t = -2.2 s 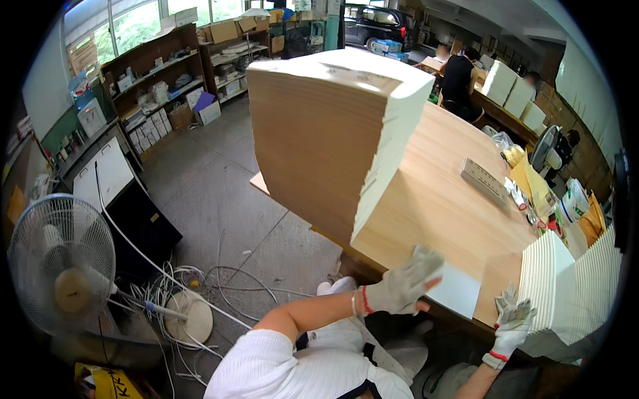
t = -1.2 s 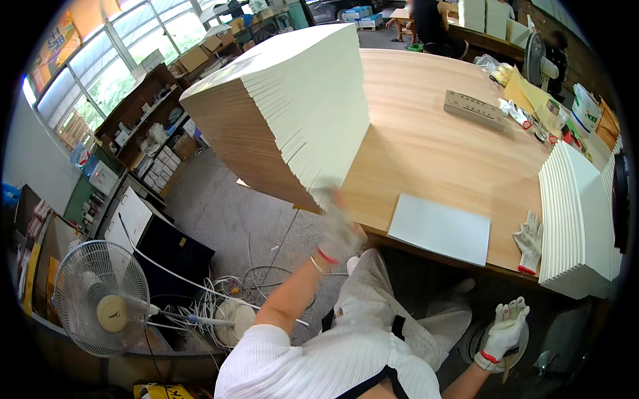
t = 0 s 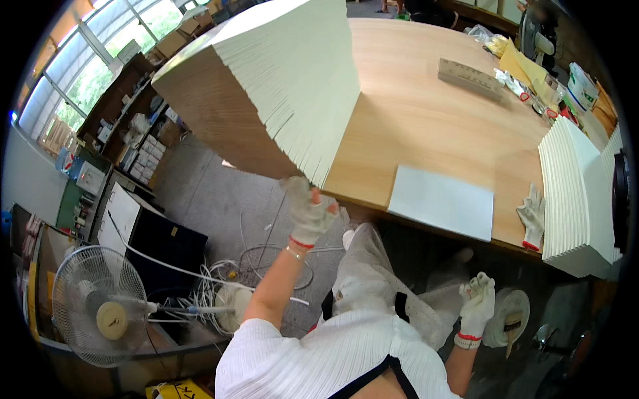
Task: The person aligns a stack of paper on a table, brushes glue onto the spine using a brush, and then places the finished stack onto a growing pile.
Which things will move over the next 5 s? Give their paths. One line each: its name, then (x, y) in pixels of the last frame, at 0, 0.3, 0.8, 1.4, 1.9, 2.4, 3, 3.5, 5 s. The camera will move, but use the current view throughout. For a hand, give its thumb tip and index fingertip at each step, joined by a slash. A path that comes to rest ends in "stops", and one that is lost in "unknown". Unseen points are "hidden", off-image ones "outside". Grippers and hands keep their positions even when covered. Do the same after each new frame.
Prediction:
left hand: (330, 196)/(300, 173) (347, 199)/(320, 175) (343, 197)/(310, 183) (340, 199)/(310, 185) (332, 200)/(301, 185) (244, 160)/(232, 159) (216, 157)/(211, 158) (351, 269)/(349, 251) (442, 345)/(458, 327)
right hand: (495, 282)/(482, 277) (491, 285)/(478, 280) (478, 280)/(465, 278) (466, 279)/(453, 278) (461, 271)/(448, 272) (455, 267)/(442, 271) (441, 267)/(430, 269) (405, 279)/(403, 266) (429, 310)/(431, 298)

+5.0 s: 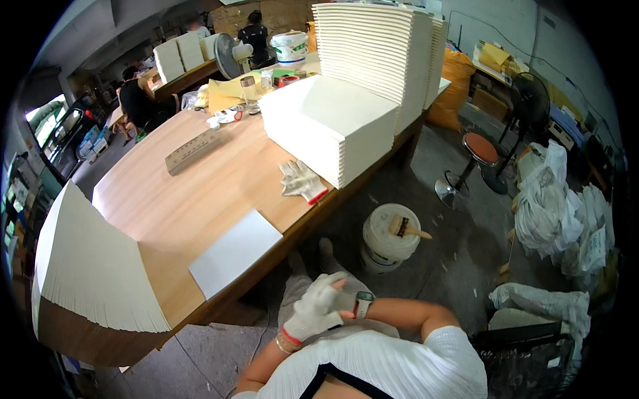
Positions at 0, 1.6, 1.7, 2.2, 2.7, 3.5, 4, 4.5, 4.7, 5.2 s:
left hand: (347, 314)/(337, 295) (100, 348)/(81, 352) (105, 338)/(84, 346) (128, 343)/(112, 356) (143, 358)/(138, 358) (137, 360)/(131, 356) (118, 362)/(111, 365) (107, 354)/(94, 360) (119, 342)/(100, 349) (120, 336)/(99, 344)
right hand: (315, 310)/(306, 305) (303, 267)/(300, 278) (304, 267)/(302, 278) (311, 272)/(308, 282) (309, 277)/(305, 289) (307, 275)/(305, 286) (294, 278)/(294, 290) (295, 268)/(294, 279) (294, 274)/(289, 284) (303, 267)/(296, 278)

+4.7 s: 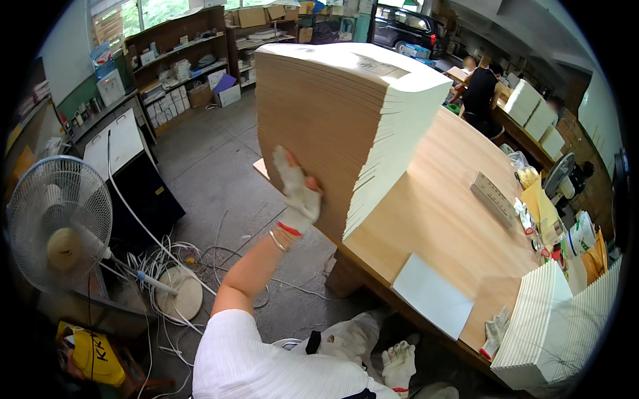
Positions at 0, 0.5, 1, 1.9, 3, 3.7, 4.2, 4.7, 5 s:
left hand: (307, 178)/(287, 150) (316, 179)/(294, 149) (267, 139)/(246, 128) (332, 161)/(299, 138) (308, 134)/(280, 119) (257, 118)/(246, 112) (335, 187)/(308, 146) (309, 147)/(288, 120) (308, 147)/(286, 120)
right hand: (411, 347)/(400, 344) (418, 354)/(408, 349) (421, 352)/(410, 351) (421, 346)/(412, 340) (417, 352)/(410, 348) (417, 360)/(410, 358) (411, 361)/(404, 356) (414, 361)/(408, 354) (416, 356)/(407, 354)

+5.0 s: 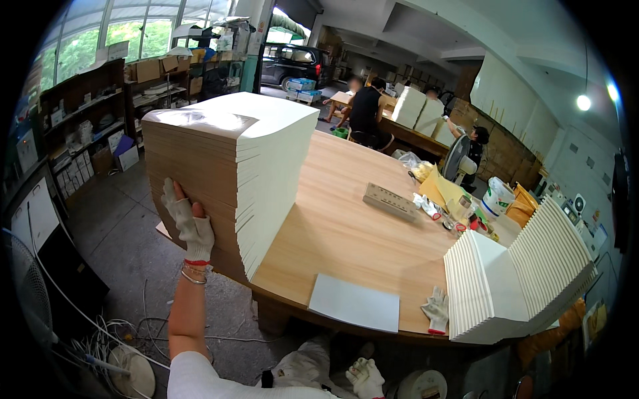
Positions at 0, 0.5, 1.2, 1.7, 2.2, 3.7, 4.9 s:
left hand: (195, 202)/(173, 181) (156, 182)/(142, 174) (185, 209)/(166, 195) (148, 182)/(138, 178) (144, 187)/(137, 184) (192, 245)/(182, 239) (238, 242)/(205, 218)

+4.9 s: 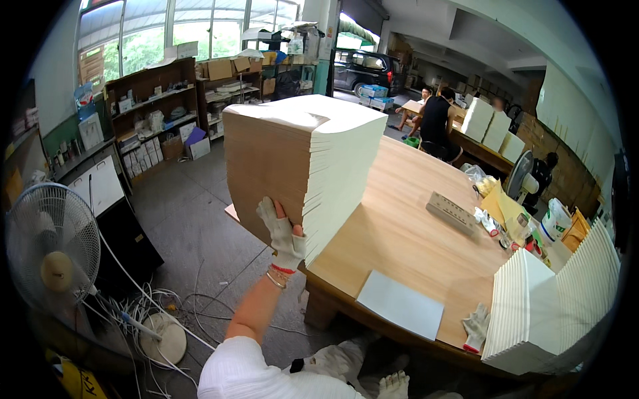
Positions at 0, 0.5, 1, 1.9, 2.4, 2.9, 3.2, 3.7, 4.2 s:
left hand: (301, 228)/(274, 203) (333, 276)/(319, 244) (327, 254)/(304, 217) (328, 232)/(312, 192) (256, 165)/(236, 150) (272, 183)/(253, 160) (248, 161)/(237, 148) (227, 149)/(216, 142) (241, 156)/(225, 144)

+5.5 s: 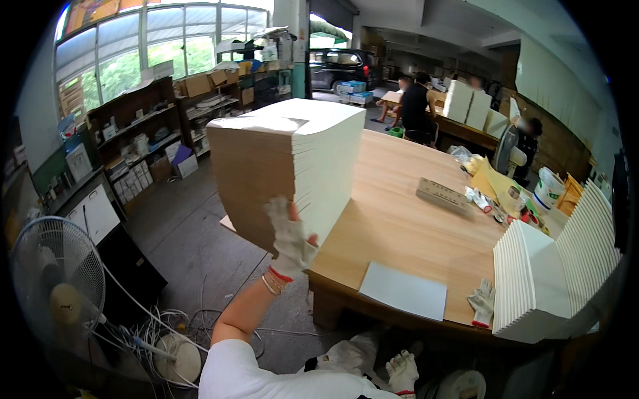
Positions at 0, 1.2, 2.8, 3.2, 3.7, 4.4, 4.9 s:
left hand: (314, 231)/(288, 203) (308, 203)/(297, 166) (246, 204)/(229, 193) (335, 276)/(317, 250) (304, 243)/(274, 226) (322, 284)/(307, 259) (272, 239)/(255, 234)
right hand: (412, 353)/(404, 354) (414, 363)/(407, 356) (406, 365)/(398, 364) (401, 360)/(394, 360) (406, 358)/(398, 359) (402, 364)/(393, 364) (401, 365)/(392, 365)

